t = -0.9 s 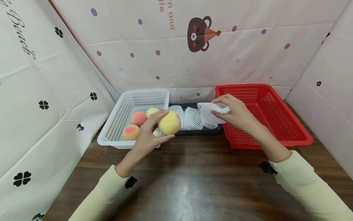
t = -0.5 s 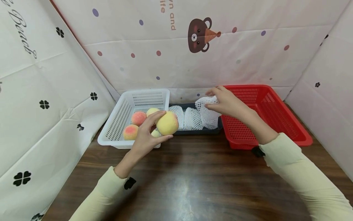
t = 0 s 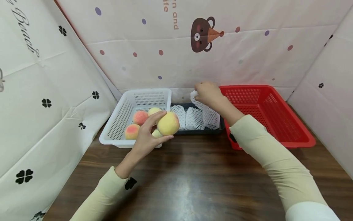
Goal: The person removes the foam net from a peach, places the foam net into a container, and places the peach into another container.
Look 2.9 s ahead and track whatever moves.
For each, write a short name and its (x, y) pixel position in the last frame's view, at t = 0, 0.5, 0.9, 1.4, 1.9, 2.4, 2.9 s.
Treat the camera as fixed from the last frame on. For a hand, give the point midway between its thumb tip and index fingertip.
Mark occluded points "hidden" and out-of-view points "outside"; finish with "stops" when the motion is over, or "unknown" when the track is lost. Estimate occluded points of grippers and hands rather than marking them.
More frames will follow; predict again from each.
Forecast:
yellow peach: (168, 123) (169, 124) (168, 125) (169, 125) (165, 123) (157, 120) hidden
white foam net: (206, 110) (194, 118) (191, 120) (192, 117) stops
left hand: (170, 126) (171, 126) (171, 126) (171, 126) (168, 125) (159, 123) unknown
right hand: (198, 94) (191, 102) (187, 117) (184, 121) (185, 118) (189, 124) unknown

